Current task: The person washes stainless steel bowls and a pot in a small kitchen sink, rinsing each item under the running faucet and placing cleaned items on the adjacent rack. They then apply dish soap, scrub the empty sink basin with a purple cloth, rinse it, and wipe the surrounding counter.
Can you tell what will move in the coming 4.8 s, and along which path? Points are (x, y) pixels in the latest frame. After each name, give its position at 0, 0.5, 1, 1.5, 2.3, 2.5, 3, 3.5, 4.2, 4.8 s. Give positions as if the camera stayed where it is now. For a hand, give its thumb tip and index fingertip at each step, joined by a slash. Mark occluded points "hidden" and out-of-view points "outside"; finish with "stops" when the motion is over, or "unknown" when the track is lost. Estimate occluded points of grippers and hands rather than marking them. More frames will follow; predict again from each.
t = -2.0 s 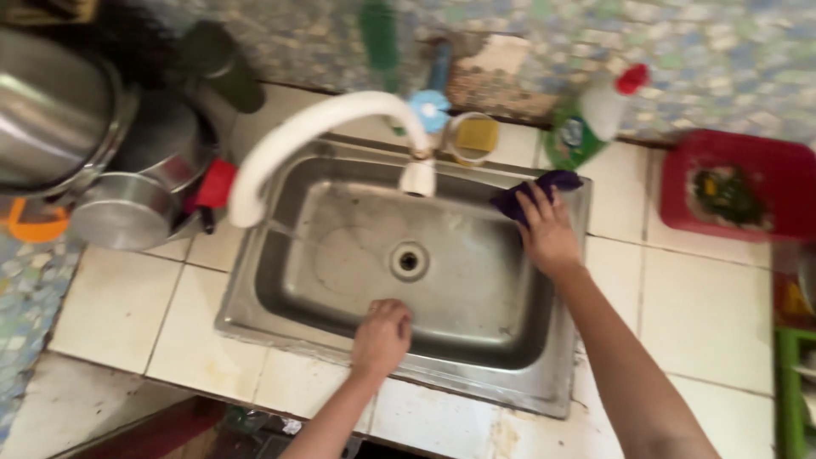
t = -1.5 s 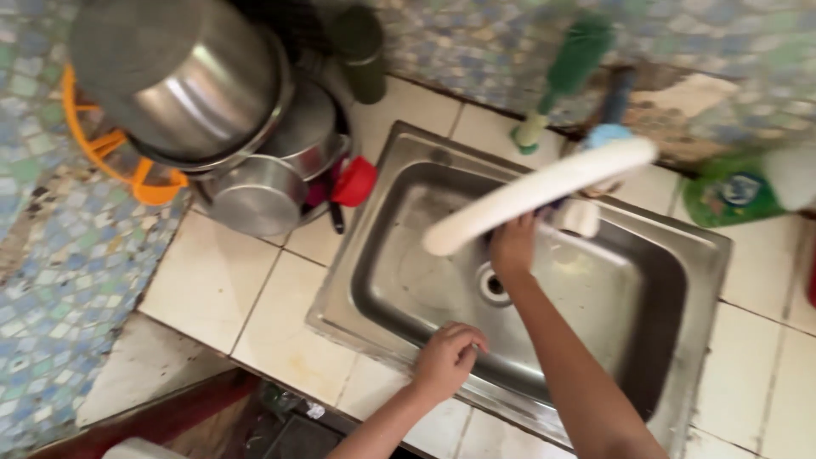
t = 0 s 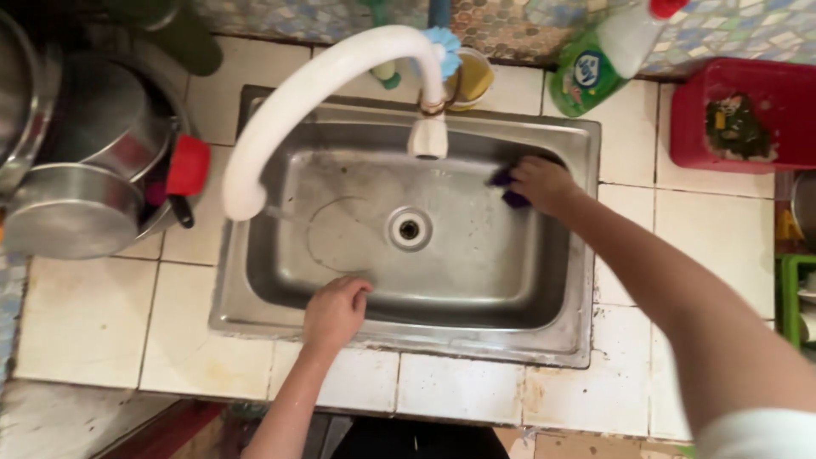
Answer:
purple cloth: (513, 185) (401, 170) (298, 199) (414, 220) (317, 232) (324, 226) (330, 234) (346, 226) (299, 235) (310, 236)
left hand: (363, 291)/(368, 287) (359, 281)/(361, 268) (334, 290)/(326, 266) (315, 260)/(307, 245) (299, 210)/(327, 216) (307, 205)/(320, 205) (320, 202)/(317, 207) (342, 207)/(340, 205) (283, 185)/(283, 170) (313, 208)/(336, 207)
right hand: (531, 195)/(526, 190) (387, 188)/(388, 155) (305, 236)/(279, 215) (429, 222)/(409, 216) (301, 222)/(309, 208) (347, 221)/(345, 222) (437, 203)/(414, 208) (421, 131)/(429, 133) (324, 209)/(316, 203) (245, 256)/(269, 250)

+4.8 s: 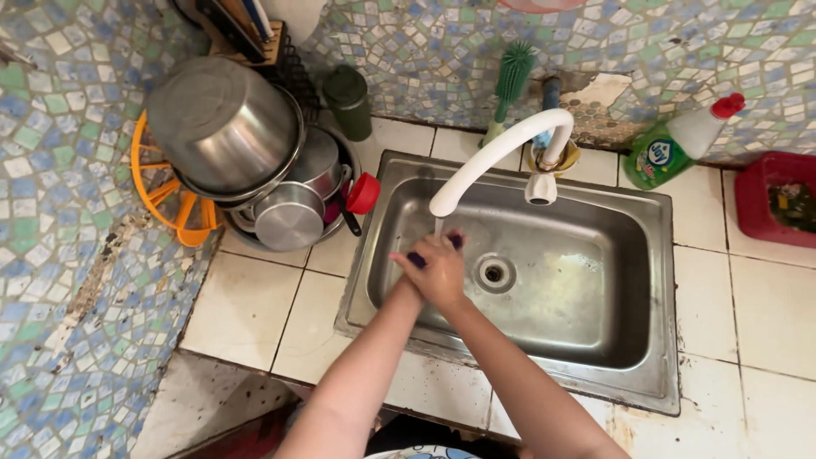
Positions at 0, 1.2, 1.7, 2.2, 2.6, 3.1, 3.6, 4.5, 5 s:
purple cloth: (431, 252) (430, 266) (472, 252) (533, 254) (566, 279) (648, 325) (702, 370) (688, 383) (565, 388)
left hand: (426, 235)/(445, 237) (434, 271)/(428, 249) (459, 227)/(473, 230) (514, 230)/(527, 242) (530, 245)/(545, 257) (608, 321)/(585, 302) (582, 337)/(561, 315) (522, 320)/(526, 313) (508, 350)/(548, 333)
right hand: (396, 254)/(411, 253) (426, 235)/(431, 225) (478, 235)/(475, 228) (524, 232)/(522, 247) (606, 234)/(573, 251) (690, 282)/(694, 306) (740, 339)/(744, 336) outside/(793, 324) (628, 331)/(557, 343)

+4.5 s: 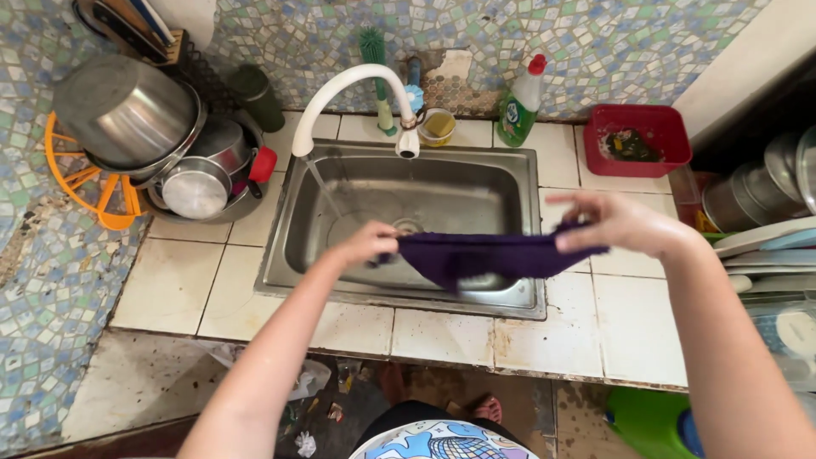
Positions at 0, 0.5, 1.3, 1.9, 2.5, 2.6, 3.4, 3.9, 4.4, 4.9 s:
purple cloth: (485, 256) (418, 286) (478, 261) (454, 248) (446, 344) (447, 343) (453, 329) stops
left hand: (396, 250)/(403, 247) (368, 262)/(404, 249) (432, 255)/(453, 276) (408, 262)/(402, 248) (390, 368)/(390, 361) (388, 364)/(389, 359) (427, 299)/(430, 291) (544, 290)/(518, 270) (503, 265)/(501, 264) (470, 256)/(478, 249)
right hand: (557, 247)/(544, 201) (477, 247)/(437, 273) (526, 199)/(508, 205) (523, 266)/(521, 265) (500, 395)/(498, 378) (503, 386)/(501, 372) (545, 285)/(548, 284) (592, 243)/(585, 240) (609, 297)/(601, 295) (520, 259)/(518, 253)

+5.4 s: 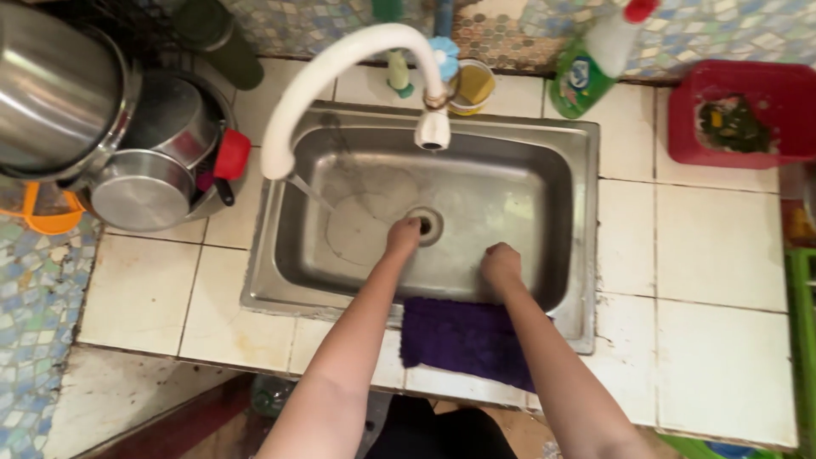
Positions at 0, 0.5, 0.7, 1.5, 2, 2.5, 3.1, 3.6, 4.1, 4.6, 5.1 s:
white faucet knob: (432, 131) (432, 131) (432, 131) (432, 131) (432, 131) (432, 131) (432, 131) (432, 131) (430, 116) stops
left hand: (418, 218)/(419, 226) (427, 215)/(430, 234) (424, 218)/(429, 234) (411, 232)/(406, 232) (559, 153)/(565, 152) (768, 82)/(788, 78) (429, 179)/(433, 184) (321, 161)/(333, 176) (371, 200)/(371, 188) (352, 215)/(352, 206) (390, 236)/(395, 230)
right hand: (487, 253)/(492, 254) (463, 243)/(454, 230) (455, 248)/(447, 235) (468, 246)/(466, 237) (534, 272)/(526, 266) (613, 319)/(601, 313) (512, 250)/(498, 242) (315, 151)/(313, 161) (456, 123)/(435, 120) (449, 138)/(408, 121) (428, 133)/(414, 151)

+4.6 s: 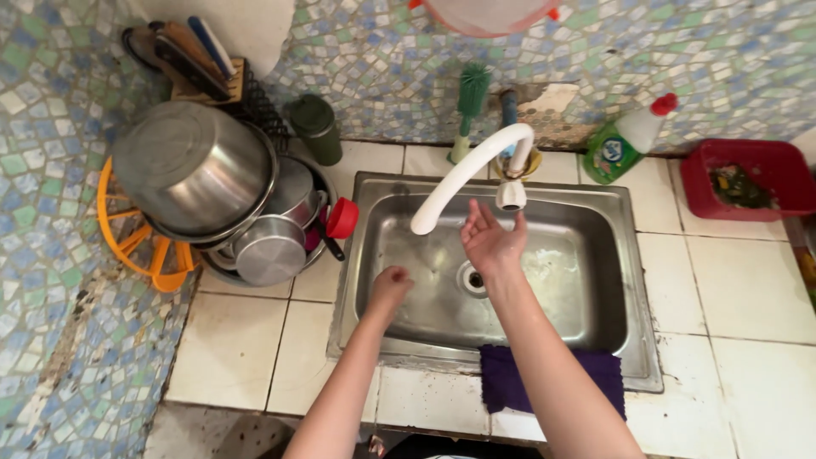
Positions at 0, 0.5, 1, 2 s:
left hand: (411, 279)/(410, 270) (472, 293)/(476, 288) (518, 291)/(518, 283) (532, 383)/(521, 341)
right hand: (515, 209)/(482, 196) (510, 206)/(497, 221) (556, 283)/(553, 280) (575, 387)/(579, 352)

